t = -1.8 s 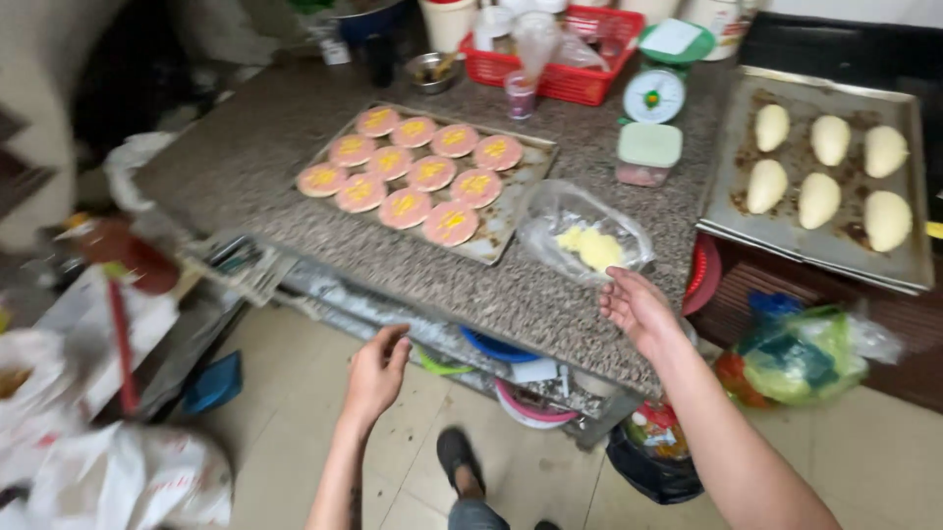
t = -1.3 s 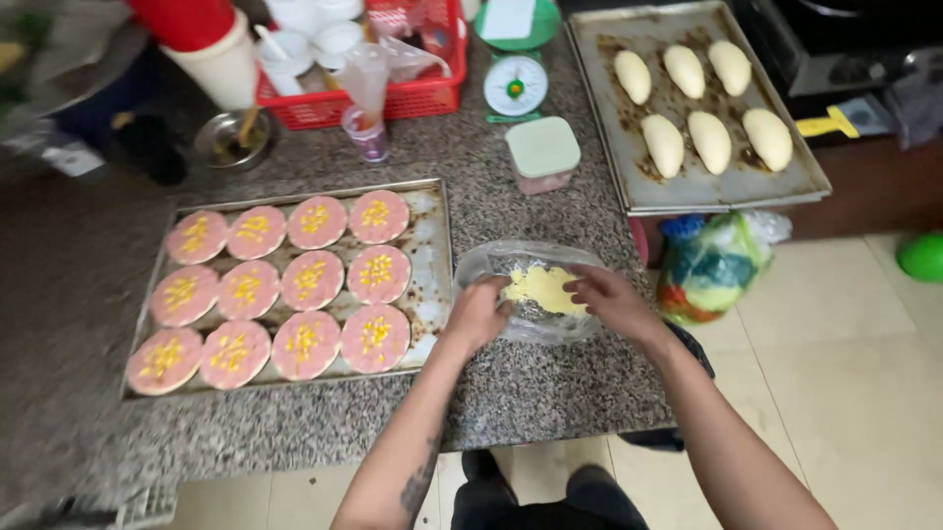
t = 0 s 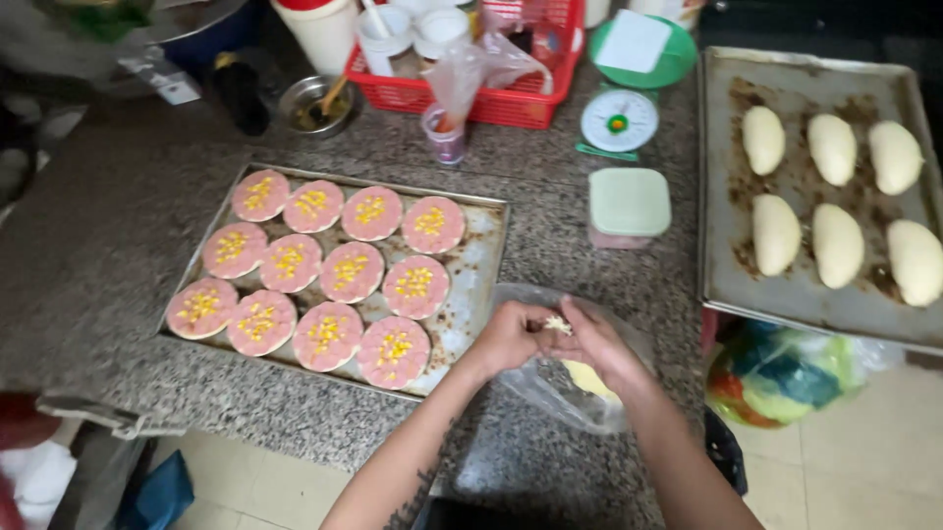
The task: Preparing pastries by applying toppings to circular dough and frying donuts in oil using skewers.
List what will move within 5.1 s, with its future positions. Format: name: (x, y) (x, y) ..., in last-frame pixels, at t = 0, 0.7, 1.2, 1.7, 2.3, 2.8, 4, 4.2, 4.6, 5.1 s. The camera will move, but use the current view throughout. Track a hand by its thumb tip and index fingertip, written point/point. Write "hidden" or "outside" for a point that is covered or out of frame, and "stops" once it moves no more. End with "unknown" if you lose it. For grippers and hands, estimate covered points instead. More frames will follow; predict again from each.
pinch of shredded cheese: (557, 324) (329, 248) (294, 214) (311, 223) (306, 217) (301, 222) (300, 226) (296, 226) stops
left hand: (549, 335)/(556, 330) (315, 257)/(315, 252) (255, 195)/(268, 184) (264, 198)/(277, 196) (262, 195)/(279, 189) (255, 195)/(272, 194) (259, 209)/(275, 202) (246, 200)/(263, 194) (261, 211)/(272, 197) (256, 203)/(269, 203)
right hand: (557, 294)/(559, 308) (299, 226)/(318, 240) (273, 203)/(289, 204) (299, 215)/(307, 211) (298, 211)/(305, 203) (301, 210)/(302, 203) (292, 213)/(294, 205) (296, 214)/(299, 206) (287, 213)/(301, 207) (280, 208)/(291, 204)

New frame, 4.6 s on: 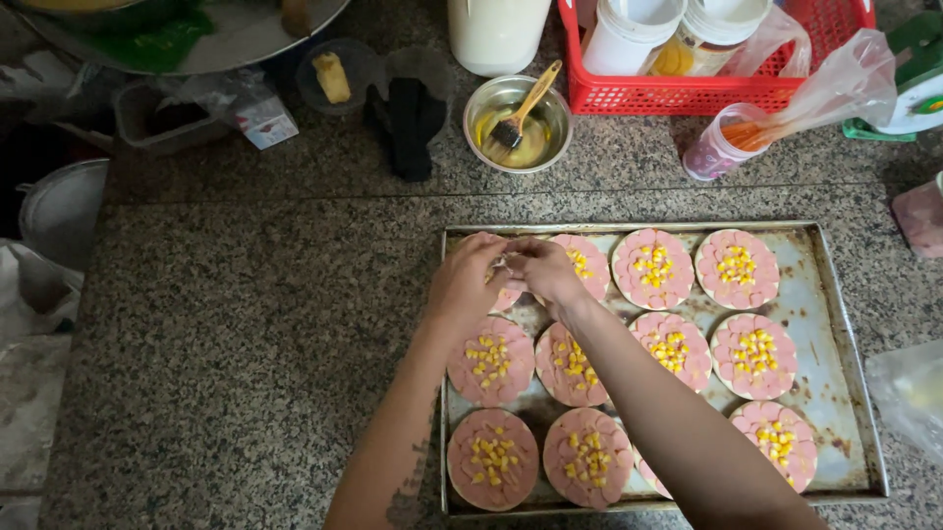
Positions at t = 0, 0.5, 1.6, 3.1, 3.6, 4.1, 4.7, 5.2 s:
clear plastic bag of shredded cheese: (908, 402) (908, 402) (908, 402) (908, 402) (908, 402) outside (917, 374) (920, 368)
left hand: (508, 275)/(510, 250) (476, 263)/(488, 256) (480, 277)/(486, 258) (587, 274)/(589, 246) (942, 372)/outside outside outside/(941, 371) (898, 368)/(881, 357)
right hand: (505, 261)/(504, 246) (511, 261)/(508, 248) (591, 251)/(579, 251) (790, 279)/(750, 271) outside outside outside outside

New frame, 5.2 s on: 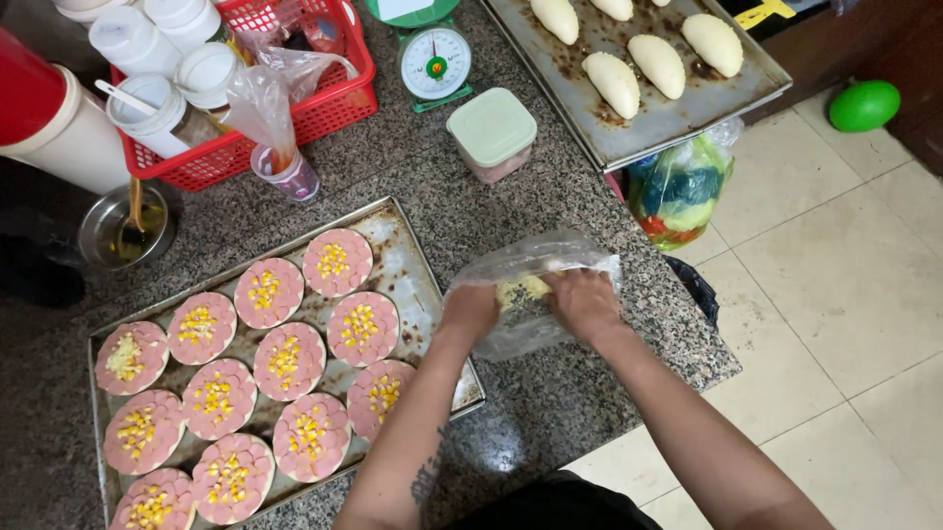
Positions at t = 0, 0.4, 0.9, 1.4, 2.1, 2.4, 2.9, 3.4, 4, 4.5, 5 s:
clear plastic bag of shredded cheese: (530, 291) (535, 293) (548, 310) stops
handful of shredded cheese: hidden hidden (539, 269) (403, 298) (172, 344) (201, 335) (207, 338) (197, 337) (192, 342) (183, 346) (198, 342)
left hand: (492, 302)/(489, 297) (506, 295)/(500, 298) (546, 281)/(549, 262) (408, 310)/(413, 290) (167, 347)/(178, 332) (167, 340)/(173, 336) (171, 343)/(182, 338) (169, 347)/(179, 337) (164, 344)/(171, 334) (152, 343)/(162, 335) (169, 334)/(183, 332)
right hand: (546, 298)/(543, 284) (547, 298)/(548, 281) (563, 249)/(533, 259) (420, 271)/(396, 284) (152, 329)/(161, 335) (217, 330)/(228, 319) (227, 333)/(236, 323) (213, 334)/(221, 323) (206, 339)/(217, 329) (202, 342)/(201, 334) (211, 333)/(214, 327)

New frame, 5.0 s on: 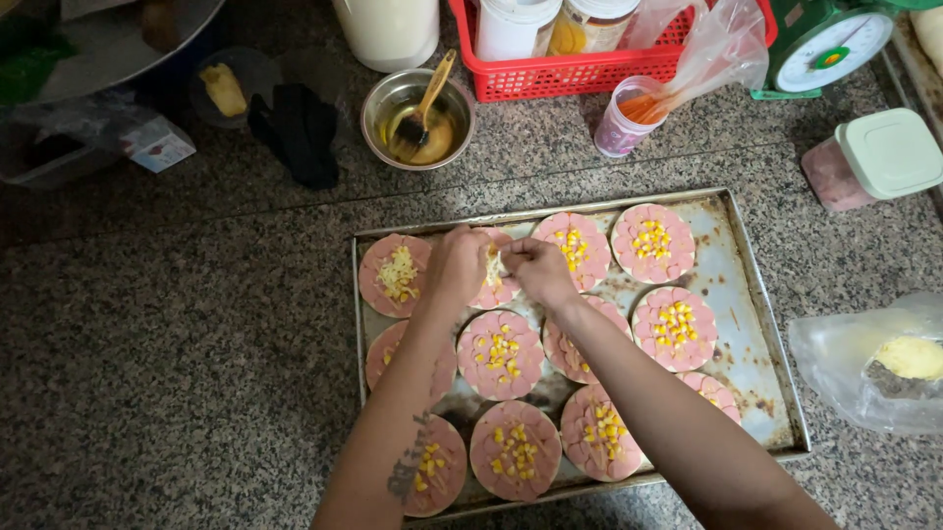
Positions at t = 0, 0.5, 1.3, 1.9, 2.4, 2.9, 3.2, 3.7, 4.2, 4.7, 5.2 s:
handful of shredded cheese: (494, 266) (498, 263) (500, 262) (564, 268) (580, 280) (610, 283) (604, 272) (570, 250) (556, 252) stops
left hand: (481, 250)/(491, 252) (494, 264)/(502, 250) (481, 258)/(500, 243) (472, 285)/(482, 271) (509, 250)/(508, 251) (507, 228)/(511, 237) (545, 223)/(537, 232) (588, 251)/(589, 245) (551, 250)/(553, 248) (564, 257)/(582, 239) (550, 252)/(555, 245)
right hand: (503, 259)/(499, 252) (502, 259)/(500, 248) (513, 248)/(510, 237) (573, 248)/(561, 251) (596, 258)/(583, 265) (625, 259)/(609, 266) (625, 247)/(607, 252) (575, 256)/(572, 242) (574, 254)/(570, 250) (557, 256)/(554, 250) (573, 257)/(563, 242)

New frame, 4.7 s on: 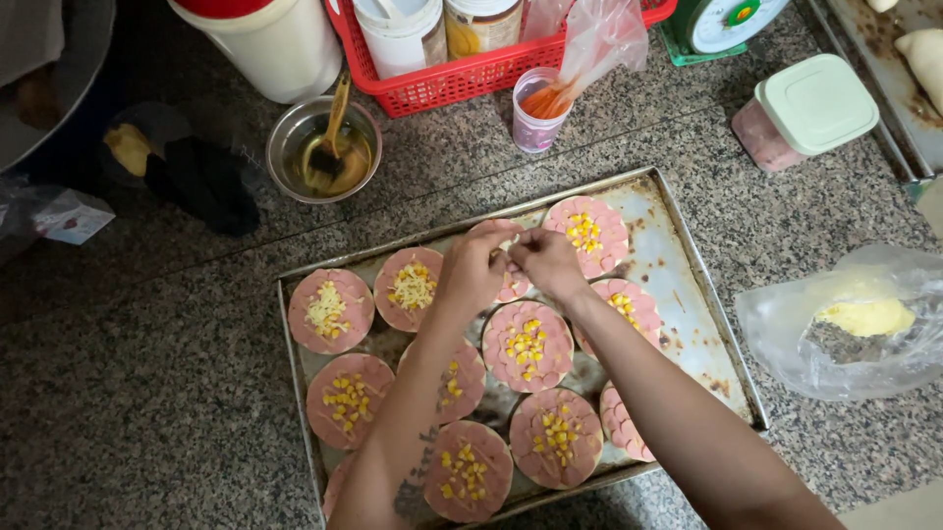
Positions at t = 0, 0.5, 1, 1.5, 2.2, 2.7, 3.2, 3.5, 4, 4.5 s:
clear plastic bag of shredded cheese: (843, 324) (843, 324) (843, 324) (843, 324) (843, 324) (843, 324) (843, 324) (843, 324) (864, 286) (829, 292)
handful of shredded cheese: (510, 250) (504, 255) (499, 255) (504, 245) (511, 231) stops
left hand: (505, 259)/(519, 238) (491, 254)/(497, 246) (477, 258)/(492, 237) (495, 291)/(521, 235) (513, 294)/(536, 231) (485, 286)/(491, 234) (584, 271)/(600, 236) (929, 318)/outside (887, 299)/(890, 257) (847, 294)/(821, 284)
right hand: (507, 254)/(506, 248) (520, 255)/(509, 240) (522, 222)/(500, 222) (541, 214)/(524, 228) (559, 214)/(522, 227) (585, 204)/(548, 217) (877, 248)/(865, 244) outside outside/(942, 259) (868, 302)/(866, 285)

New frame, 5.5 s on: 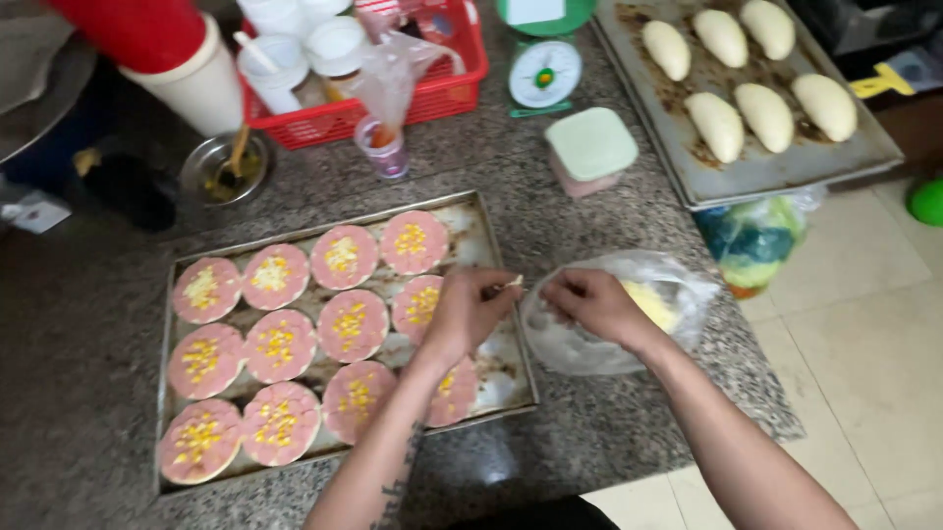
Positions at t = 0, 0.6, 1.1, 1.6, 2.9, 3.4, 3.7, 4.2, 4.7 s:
clear plastic bag of shredded cheese: (622, 312) (622, 312) (622, 312) (622, 312) (622, 312) (607, 311) (603, 315) (615, 311) (641, 297)
pinch of shredded cheese: (511, 283) (331, 274) (331, 269) (327, 271) (347, 256) stops
left hand: (512, 295)/(515, 282) (326, 276)/(333, 271) (307, 272)/(319, 264) (303, 275)/(317, 261) (484, 275)/(489, 277) (613, 323)/(615, 296) (604, 324)/(601, 313) (605, 313)/(604, 305) (583, 302)/(584, 285)
right hand: (550, 292)/(546, 302) (340, 268)/(352, 265) (350, 273)/(348, 266) (349, 269)/(349, 263) (650, 287)/(647, 289) (627, 334)/(628, 289) (620, 327)/(623, 297) (628, 326)/(636, 307) (579, 270)/(570, 281)

